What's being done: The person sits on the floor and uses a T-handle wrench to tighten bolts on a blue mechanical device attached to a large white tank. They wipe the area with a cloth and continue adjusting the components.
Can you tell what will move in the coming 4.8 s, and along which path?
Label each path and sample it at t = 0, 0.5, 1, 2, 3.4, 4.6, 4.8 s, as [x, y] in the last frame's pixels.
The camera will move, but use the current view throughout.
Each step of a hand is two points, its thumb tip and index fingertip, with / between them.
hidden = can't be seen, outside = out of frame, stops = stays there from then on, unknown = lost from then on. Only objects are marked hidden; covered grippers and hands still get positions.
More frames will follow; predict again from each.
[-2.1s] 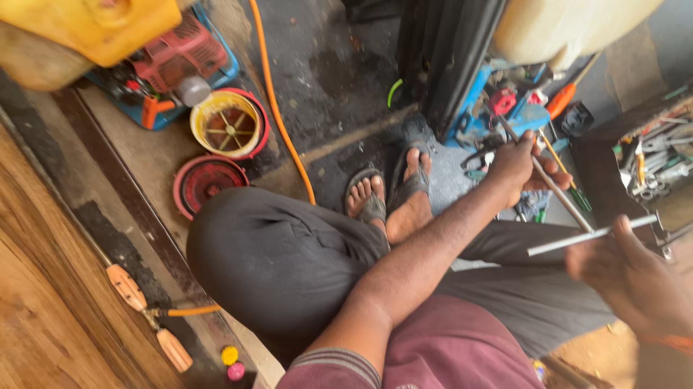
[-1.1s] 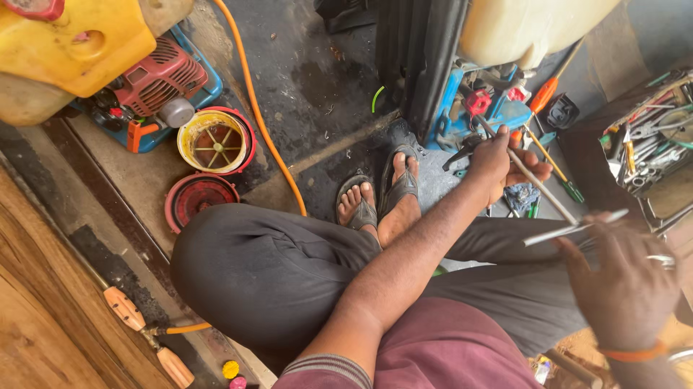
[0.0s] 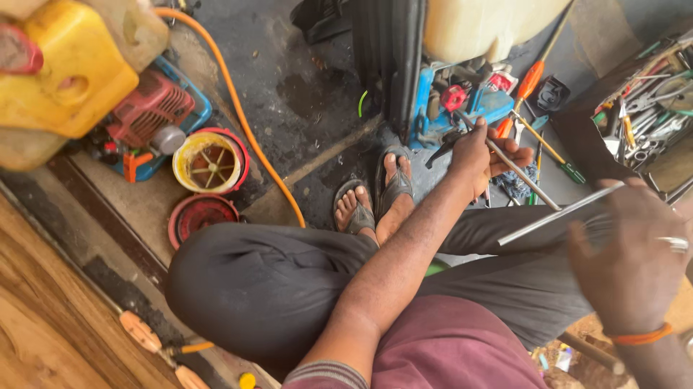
metal T-handle wrench: [518, 171] [511, 173] [514, 172] [508, 166] [485, 181] [489, 189] [489, 189]
left hand: [479, 123]/[495, 137] [475, 124]/[492, 137] [476, 122]/[495, 135] [473, 120]/[493, 132] [456, 131]/[491, 146] [445, 129]/[480, 139] [444, 130]/[478, 140]
right hand: [575, 219]/[604, 207] [566, 229]/[573, 221] [549, 211]/[566, 210] [517, 197]/[526, 178] [501, 221]/[499, 192] [531, 221]/[540, 198] [485, 250]/[507, 207]

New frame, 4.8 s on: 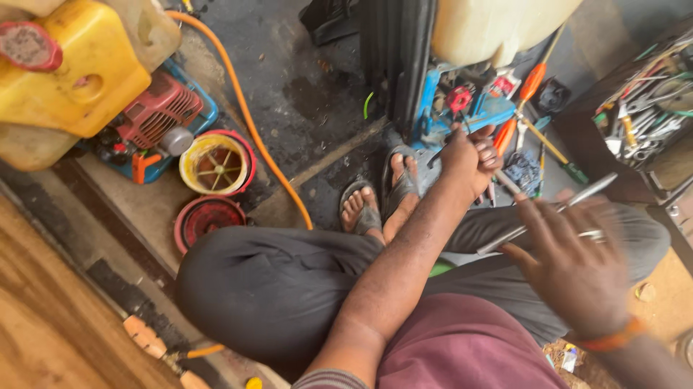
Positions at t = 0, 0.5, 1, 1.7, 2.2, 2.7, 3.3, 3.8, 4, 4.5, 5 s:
metal T-handle wrench: [502, 178] [501, 181] [513, 190] [506, 185] [507, 185] [498, 178] [490, 179] [485, 174] [484, 173] [473, 171] [470, 176]
left hand: [454, 123]/[489, 132] [455, 120]/[490, 129] [462, 124]/[495, 136] [455, 122]/[486, 133] [456, 117]/[488, 131] [456, 118]/[489, 130] [451, 123]/[487, 132] [449, 120]/[488, 132] [447, 120]/[487, 129] [435, 119]/[481, 132] [431, 118]/[463, 134]
right hand: [503, 236]/[526, 191] [514, 234]/[542, 211] [560, 213]/[552, 210] [582, 219]/[576, 208] [543, 213]/[577, 188] [494, 218]/[514, 184] [497, 212]/[531, 157] [512, 218]/[506, 173] [520, 211]/[505, 167] [504, 208]/[491, 170] [463, 205]/[479, 178]

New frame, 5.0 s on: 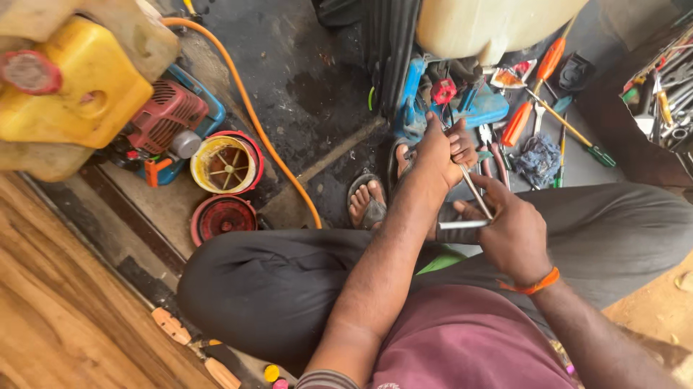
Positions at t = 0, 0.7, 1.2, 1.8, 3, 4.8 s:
metal T-handle wrench: [467, 176] [481, 189] [471, 174] [472, 196] [475, 199] [547, 163]
left hand: [428, 118]/[461, 132] [465, 108]/[497, 123] [464, 106]/[501, 118] [453, 113]/[479, 125] [443, 112]/[455, 127] unknown
right hand: [455, 208]/[471, 180] [496, 207]/[497, 180] [495, 201]/[496, 178] [476, 206]/[480, 188] [481, 220]/[481, 208] [530, 143]/[532, 148]

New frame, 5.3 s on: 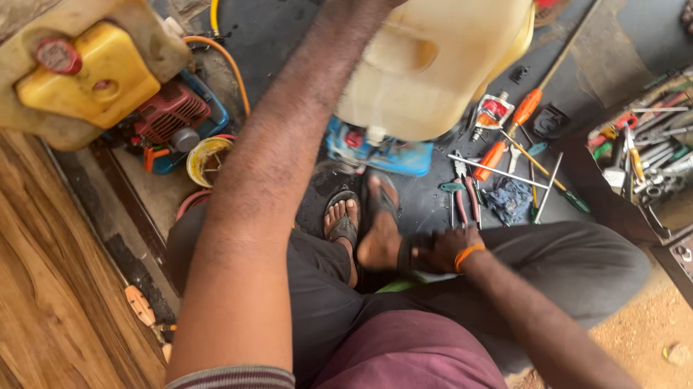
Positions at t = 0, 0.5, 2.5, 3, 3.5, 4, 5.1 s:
metal T-handle wrench: [502, 173] [502, 173] [502, 173] [497, 192] [487, 193] [479, 193] [455, 189]
white tank sprayer with blue base: hidden [358, 77] hidden hidden hidden [384, 83] [384, 83]
right hand: [415, 255]/[439, 238] [478, 103]/[464, 111] [478, 145]/[488, 126] [517, 203]/[521, 193] [508, 201]/[521, 186] [502, 197]/[506, 192] [488, 220]/[470, 212]

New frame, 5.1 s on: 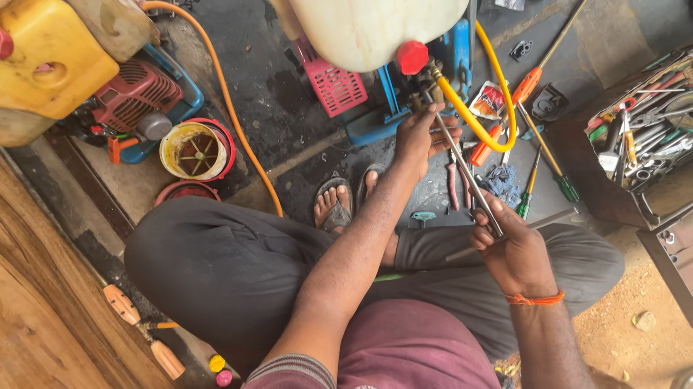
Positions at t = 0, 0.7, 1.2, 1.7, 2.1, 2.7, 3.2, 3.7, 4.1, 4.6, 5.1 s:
metal T-handle wrench: [463, 169] [466, 152] [474, 165] [476, 158] [471, 179] [473, 170] [477, 166] [486, 174] [490, 179] [488, 182] [486, 186]
left hand: [433, 107]/[444, 108] [493, 147]/[508, 166] [490, 149]/[517, 165] [483, 142]/[508, 165] [479, 148]/[487, 161] [458, 128]/[469, 135] [476, 140]/[486, 149] [490, 158]/[502, 167] [498, 161]/[505, 169] [489, 153]/[504, 167] [490, 157]/[500, 167]
right hand: [494, 203]/[473, 192] [487, 203]/[483, 199] [503, 234]/[550, 197] [520, 212]/[515, 184] [500, 230]/[496, 219] [507, 215]/[483, 208] [505, 213]/[498, 205] [538, 238]/[554, 220] [531, 257]/[537, 236] [516, 275]/[525, 227] [524, 275]/[529, 232]

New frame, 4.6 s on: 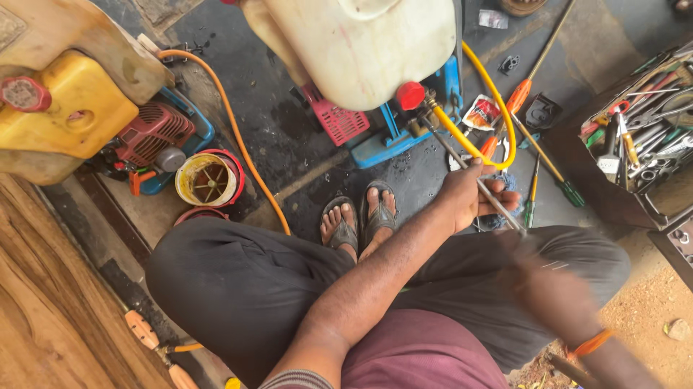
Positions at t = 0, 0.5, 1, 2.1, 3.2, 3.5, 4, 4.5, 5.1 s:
metal T-handle wrench: [479, 183] [476, 187] [475, 181] [467, 189] [540, 191] [498, 166] [489, 161] [473, 158] [477, 164]
left hand: [477, 155]/[495, 167] [479, 159]/[491, 168] [470, 153]/[484, 164] [455, 150]/[478, 165] [524, 167]/[540, 186] [477, 136]/[493, 151] [469, 136]/[487, 152] [480, 143]/[492, 156] [476, 142]/[494, 152]
right hand: [509, 271]/[513, 223] [516, 270]/[514, 227] [511, 270]/[520, 227] [511, 276]/[520, 256] [591, 248]/[573, 236] [535, 199]/[512, 196] [525, 194]/[501, 193] [506, 192]/[514, 175] [521, 247]/[515, 224]

